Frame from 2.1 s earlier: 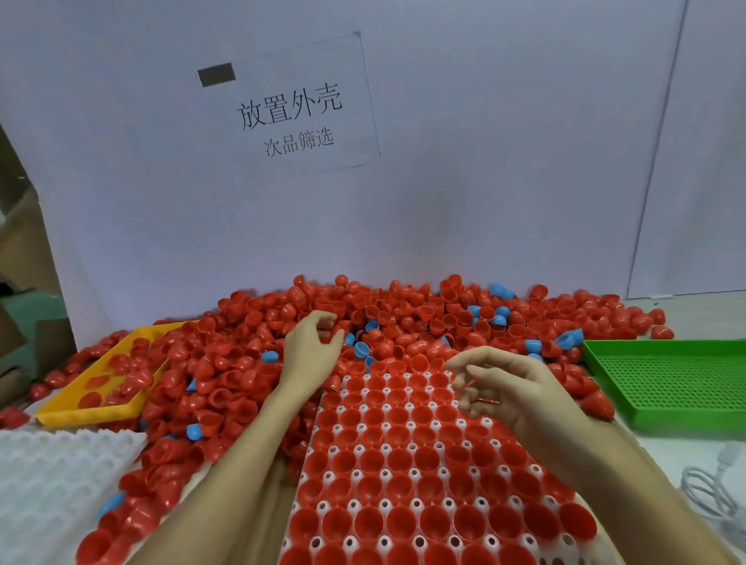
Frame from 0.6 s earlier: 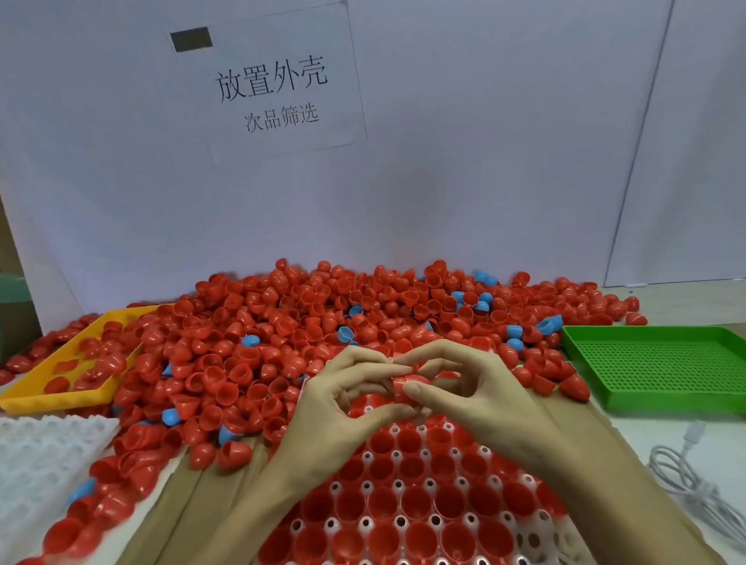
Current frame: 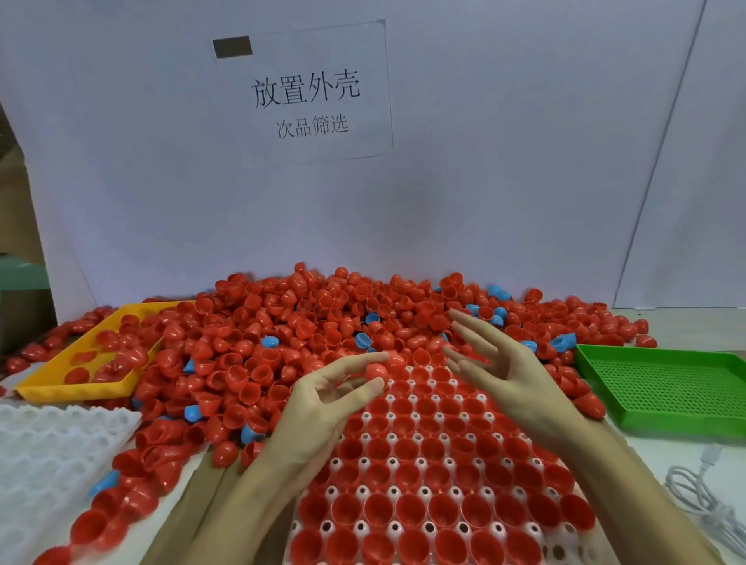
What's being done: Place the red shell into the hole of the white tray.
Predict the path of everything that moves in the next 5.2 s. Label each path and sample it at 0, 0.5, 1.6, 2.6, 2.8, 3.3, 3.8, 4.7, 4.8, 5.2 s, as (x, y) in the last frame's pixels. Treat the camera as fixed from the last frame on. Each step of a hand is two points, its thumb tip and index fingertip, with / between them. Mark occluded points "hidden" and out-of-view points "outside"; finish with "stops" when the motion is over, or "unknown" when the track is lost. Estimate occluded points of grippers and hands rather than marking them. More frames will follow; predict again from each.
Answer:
red shell: (377, 374) (406, 384) (404, 382) hidden hidden hidden hidden hidden hidden hidden
red shell: hidden hidden hidden hidden hidden (324, 298) (415, 374) (371, 369) (370, 369) (394, 384)
red shell: hidden hidden hidden hidden hidden hidden (417, 402) (376, 394) (374, 391) (396, 414)
left hand: (385, 381)/(389, 353) (397, 387)/(403, 366) (406, 401)/(380, 337) (344, 323)/(343, 307) (352, 294)/(350, 279) (331, 307)/(333, 302) (407, 381)/(401, 359) (367, 370)/(365, 355) (365, 369)/(364, 355) (389, 383)/(385, 371)
right hand: (452, 362)/(451, 306) (435, 401)/(428, 384) (429, 415)/(430, 369) (451, 394)/(443, 395) (447, 396)/(439, 400) (452, 391)/(445, 396) (448, 388)/(437, 358) (444, 324)/(453, 301) (446, 330)/(458, 300) (402, 388)/(389, 366)

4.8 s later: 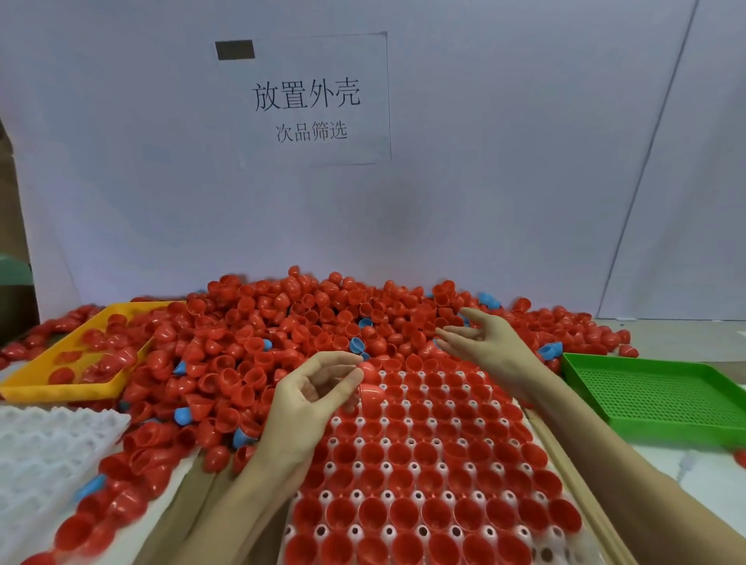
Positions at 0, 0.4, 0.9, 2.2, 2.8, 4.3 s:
red shell: (367, 374) (390, 389) (413, 381) (360, 373) (373, 414) outside
red shell: (371, 396) (392, 419) (392, 397) (375, 397) hidden hidden
left hand: (362, 374)/(361, 360) (386, 389)/(381, 376) (407, 408)/(397, 375) (378, 387)/(397, 381) (366, 371)/(379, 450) (335, 389)/(332, 421)
right hand: (440, 337)/(452, 308) (399, 393)/(386, 371) (414, 396)/(410, 370) (426, 402)/(414, 379) (402, 425)/(378, 414) outside

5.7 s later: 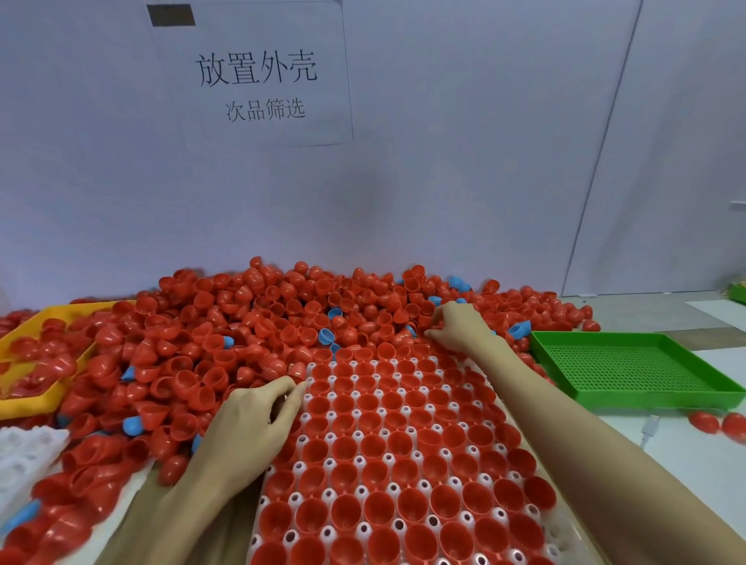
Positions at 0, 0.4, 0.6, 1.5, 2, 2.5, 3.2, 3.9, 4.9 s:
red shell: hidden hidden (441, 307) (394, 386) (395, 397) (399, 400) (399, 405) (373, 377) (529, 451)
red shell: hidden hidden hidden (369, 401) (370, 392) (371, 398) (369, 395) (366, 407) (541, 490)
left hand: (304, 386)/(301, 417) (303, 389)/(302, 416) (304, 389)/(305, 413) (382, 416)/(370, 370) (380, 407)/(349, 349) (379, 416)/(352, 342) (370, 397)/(366, 354) (360, 377)/(381, 434) (285, 360)/(305, 389)
right hand: (427, 330)/(435, 322) (433, 315)/(436, 313) (445, 292)/(441, 296) (397, 404)/(392, 381) (398, 417)/(400, 409) (407, 414)/(404, 408) (397, 418)/(403, 389) (382, 416)/(381, 384) (555, 462)/(539, 448)

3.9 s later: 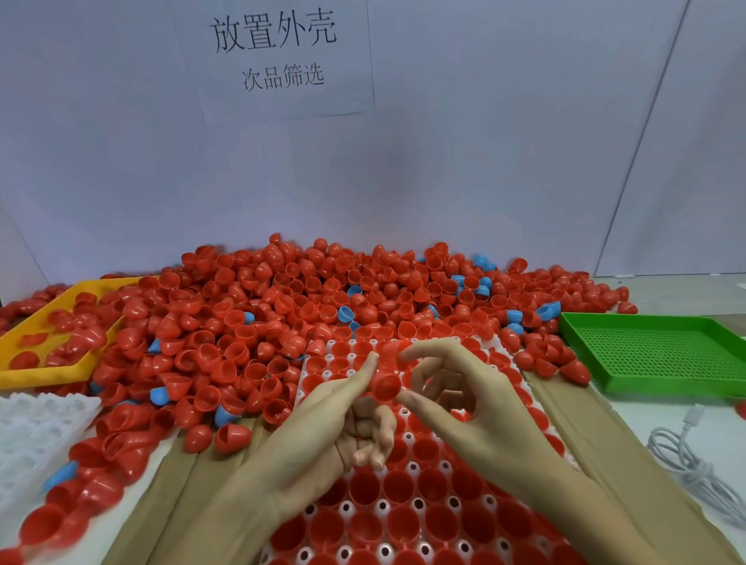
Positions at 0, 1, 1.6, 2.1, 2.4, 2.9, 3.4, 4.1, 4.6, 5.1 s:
red shell: (394, 355) (558, 436) outside outside stops
red shell: (386, 386) (570, 476) (593, 520) (600, 518) stops
left hand: (381, 354)/(402, 413) (304, 336)/(324, 365) (298, 338)/(319, 368) (294, 343)/(304, 366) (304, 366)/(296, 367) (298, 366)/(296, 390) (312, 370)/(310, 391) (308, 371)/(307, 392) (306, 365)/(310, 374) (315, 354)/(328, 339)
right hand: (403, 395)/(403, 362) (586, 449)/(570, 434) (605, 540)/(597, 542) (590, 504)/(598, 518) (504, 505)/(513, 467) (521, 357)/(515, 366) (499, 327)/(486, 320) (503, 339)/(490, 330) (479, 328)/(457, 313) (461, 332)/(426, 314)

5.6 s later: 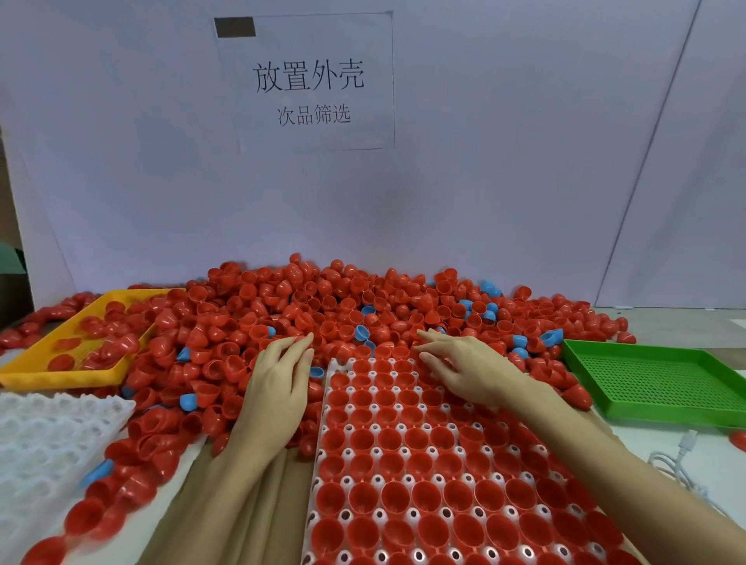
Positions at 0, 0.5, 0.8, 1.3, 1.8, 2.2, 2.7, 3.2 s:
red shell: hidden (306, 350) (301, 349) (324, 349) (320, 361) (345, 355) (346, 366) (346, 366)
red shell: hidden (341, 346) (329, 312) hidden hidden hidden hidden hidden
left hand: (304, 356)/(310, 335) (316, 353)/(313, 337) (305, 343)/(302, 337) (318, 350)/(315, 341) (326, 356)/(329, 356) (347, 360)/(347, 358) (321, 400)/(325, 412) (325, 410)/(333, 420)
right hand: (425, 353)/(414, 342) (344, 351)/(334, 336) (343, 314)/(346, 307) (436, 315)/(421, 318) (464, 352)/(446, 354) (468, 353)/(451, 355) (494, 359)/(481, 345) (487, 369)/(479, 359)

